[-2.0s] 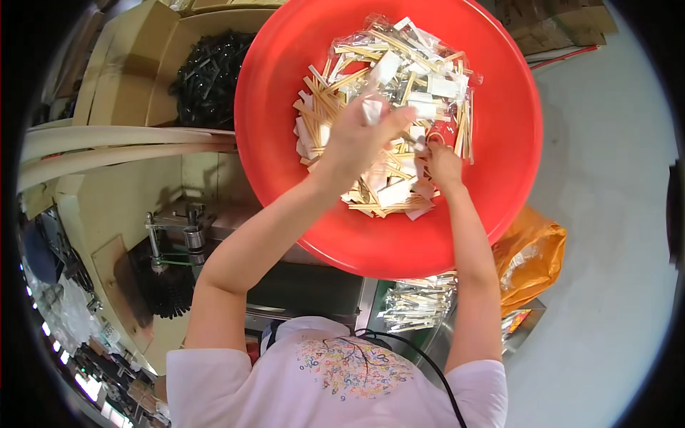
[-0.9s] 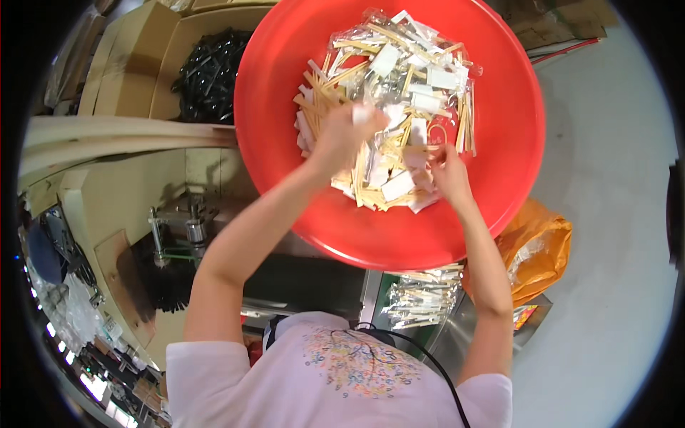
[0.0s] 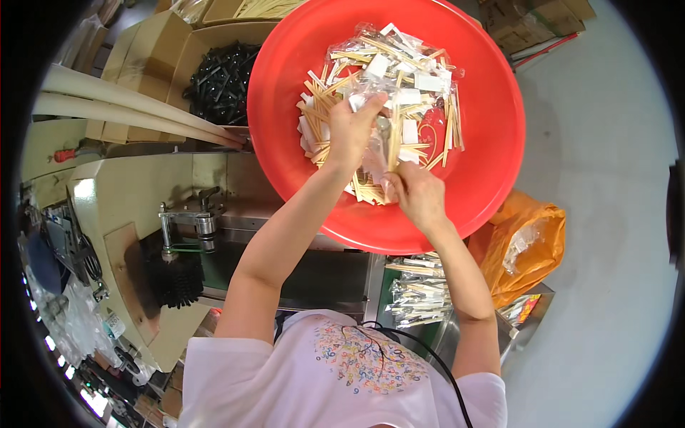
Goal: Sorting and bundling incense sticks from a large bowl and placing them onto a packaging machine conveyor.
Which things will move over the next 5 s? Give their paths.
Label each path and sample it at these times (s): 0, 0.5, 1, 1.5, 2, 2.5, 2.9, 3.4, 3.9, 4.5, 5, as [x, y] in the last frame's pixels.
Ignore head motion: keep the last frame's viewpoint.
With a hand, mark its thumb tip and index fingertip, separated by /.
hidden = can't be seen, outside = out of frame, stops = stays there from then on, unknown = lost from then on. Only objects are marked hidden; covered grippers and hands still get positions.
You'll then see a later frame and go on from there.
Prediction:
bunch of clear plastic wrappers: [362, 101] [338, 92] [461, 183] [507, 252] [519, 241] [519, 241] hidden hidden hidden hidden hidden
wrapped cutlery packet: [385, 144] [410, 187] hidden hidden hidden hidden hidden hidden hidden hidden hidden
dark plastic spoons: hidden hidden hidden [378, 146] [394, 140] [374, 123] [190, 37] hidden hidden hidden hidden
bunch of wrapped cutlery packets: [405, 66] [405, 66] [405, 66] [405, 66] [405, 66] [405, 66] [405, 66] [402, 62] [398, 79] [471, 99] [430, 100]
left hand: [383, 96]/[384, 103] [349, 96]/[345, 92] [470, 187]/[463, 178] [365, 158]/[369, 155] [386, 169]/[389, 160] [386, 132]/[382, 126] [201, 44]/[190, 44] [199, 67]/[179, 53] [382, 121]/[358, 78] [411, 87]/[430, 67] [376, 101]/[392, 100]
right hand: [390, 176]/[401, 178] [429, 186]/[422, 198] [445, 204]/[464, 185] [513, 261]/[518, 263] [538, 235]/[545, 233] [391, 176]/[392, 186] [410, 133]/[406, 138] [346, 56]/[362, 47] [404, 88]/[420, 67] [487, 120]/[499, 109] [395, 151]/[406, 157]

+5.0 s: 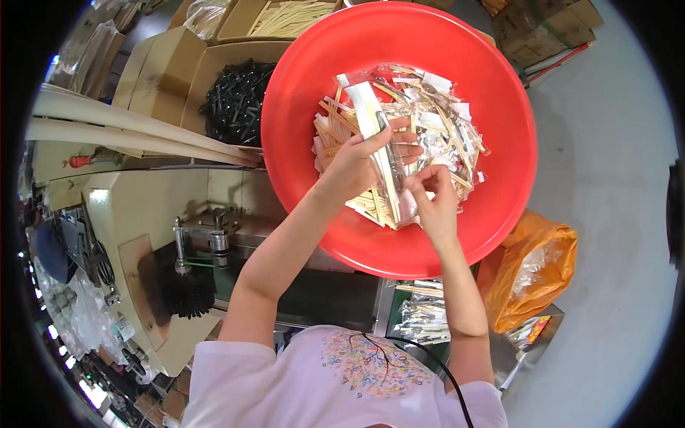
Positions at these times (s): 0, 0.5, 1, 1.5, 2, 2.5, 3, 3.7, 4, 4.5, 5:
wrapped cutlery packet: [382, 150] [367, 189] hidden hidden hidden hidden hidden hidden hidden hidden hidden
wrapped cutlery packet: hidden hidden [397, 144] [396, 168] [366, 266] [444, 233] hidden hidden hidden hidden hidden
bunch of clear plastic wrappers: hidden hidden [349, 174] [370, 120] [332, 119] [402, 158] [539, 268] [533, 266] [533, 266] hidden hidden
dark plastic spoons: hidden hidden hidden hidden hidden hidden [403, 195] [392, 218] [361, 203] [245, 56] hidden
wrapped cutlery packet: hidden hidden hidden hidden hidden hidden hidden hidden [438, 197] [447, 190] [400, 151]
left hand: [389, 128]/[406, 126] [353, 119]/[362, 132] [378, 173]/[371, 163] [384, 118]/[388, 123] [342, 112]/[343, 112] [417, 171]/[414, 163] [392, 191]/[398, 184] [374, 223]/[371, 222] [381, 223]/[382, 220] [241, 74]/[229, 70] [387, 100]/[397, 110]
right hand: [408, 178]/[419, 184] [374, 218]/[382, 228] [393, 162]/[391, 150] [411, 192]/[427, 187] [378, 246]/[378, 249] [445, 218]/[446, 194] [550, 269]/[560, 266] [385, 155]/[396, 152] [434, 164]/[442, 158] [448, 161]/[452, 159] [407, 177]/[421, 178]

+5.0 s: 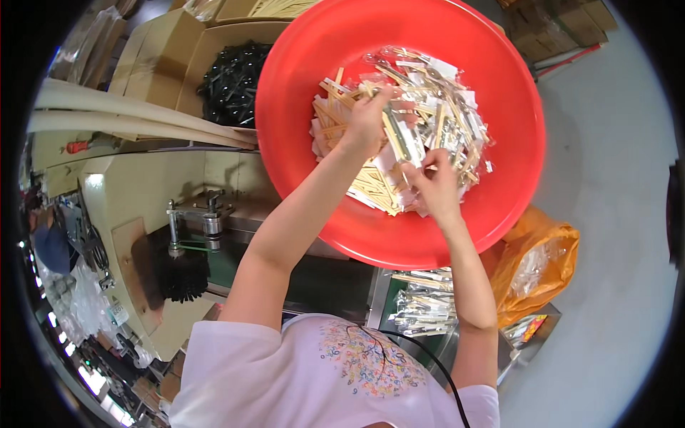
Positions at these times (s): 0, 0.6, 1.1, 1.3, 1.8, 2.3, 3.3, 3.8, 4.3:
wrapped cutlery packet: [401, 137] [369, 144] hidden hidden hidden hidden hidden hidden hidden
bunch of clear plastic wrappers: hidden hidden [433, 130] [386, 118] [418, 96] [414, 107] [398, 90] [405, 73] [358, 82]
left hand: [390, 84]/[400, 94] [369, 100]/[371, 107] [440, 129]/[423, 122] [389, 112]/[395, 115] [443, 109]/[430, 107] [426, 118]/[420, 119] [406, 87]/[405, 86] [438, 91]/[433, 82] [379, 77]/[375, 81]
right hand: [408, 164]/[422, 166] [417, 214]/[422, 211] [431, 202]/[435, 203] [383, 225]/[389, 226] [442, 185]/[449, 183] [416, 191]/[429, 191] [415, 180]/[417, 179] [468, 142]/[475, 143] [394, 227]/[395, 226]

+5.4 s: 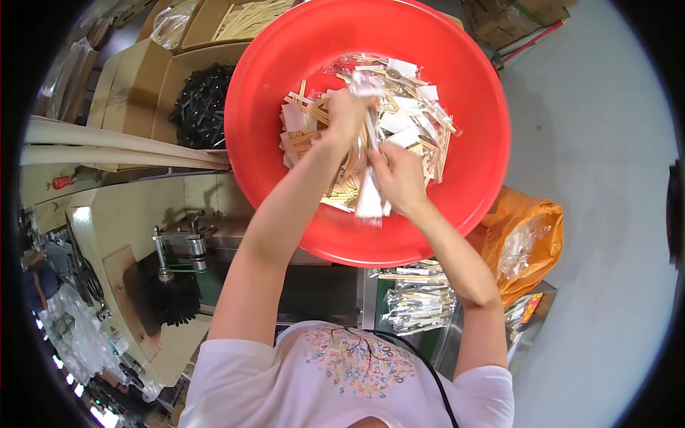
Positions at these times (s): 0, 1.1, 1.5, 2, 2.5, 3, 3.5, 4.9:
bunch of clear plastic wrappers: [366, 85] [356, 114] [346, 100] [318, 81] [296, 89] [424, 149] [378, 131] [539, 236]
wrapped cutlery packet: hidden [387, 152] [373, 157] [363, 145] [345, 256] hidden hidden hidden
left hand: [370, 97]/[360, 97] [376, 117]/[377, 115] [368, 105]/[366, 102] [331, 91]/[329, 89] [320, 97]/[317, 94] [426, 170]/[430, 150] [376, 102]/[390, 108] [472, 218]/[460, 191]
right hand: [373, 155]/[377, 165] [414, 184]/[416, 176] [393, 202]/[402, 199] [387, 197]/[407, 199] [385, 256]/[386, 261] [464, 126]/[454, 130] [392, 209]/[394, 214] [547, 230]/[564, 230]

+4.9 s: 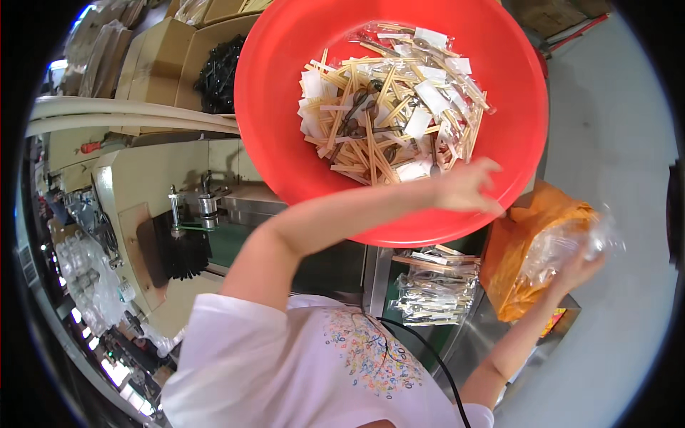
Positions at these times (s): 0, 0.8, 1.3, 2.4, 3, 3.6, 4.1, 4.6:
bunch of clear plastic wrappers: [573, 246] [545, 265] [540, 258] [540, 258] hidden hidden hidden hidden
dark plastic spoons: hidden [403, 122] [361, 115] [365, 108] [349, 119] [327, 60] hidden hidden
left hand: [496, 207]/[488, 177] [403, 133]/[400, 125] [367, 98]/[360, 91] [368, 128]/[357, 114] [361, 134]/[364, 131] [319, 69]/[319, 70] [334, 114]/[335, 111] [347, 143]/[346, 140]
right hand: [582, 241]/[601, 245] [562, 240]/[557, 238] [589, 207]/[594, 204] [393, 113]/[407, 114] [390, 179]/[382, 172] [404, 156]/[419, 154] [440, 159]/[459, 159] [444, 147]/[452, 145]

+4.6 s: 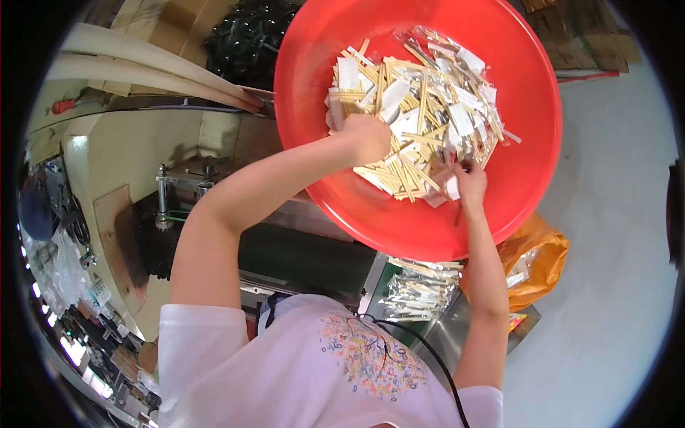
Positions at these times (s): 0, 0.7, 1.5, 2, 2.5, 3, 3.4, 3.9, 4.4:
bunch of wrapped cutlery packets: [463, 91] [457, 79] [456, 108] [478, 92] [448, 88] [433, 105] stops
wrapped cutlery packet: hidden hidden hidden hidden hidden hidden [419, 136] [399, 151] [402, 156]
left hand: [374, 147]/[370, 143] [339, 61]/[328, 43] [440, 150]/[422, 143] [483, 133]/[483, 124] [425, 147]/[427, 134] [351, 151]/[356, 136] [435, 89]/[434, 95] [394, 64]/[411, 73] [402, 59]/[414, 69]
right hand: [456, 164]/[461, 163] [431, 21]/[441, 26] [452, 108]/[463, 97] [489, 108]/[481, 102] [507, 80]/[492, 86] [507, 129]/[508, 127] [497, 152]/[502, 150] [403, 181]/[399, 189] [410, 180]/[432, 188]

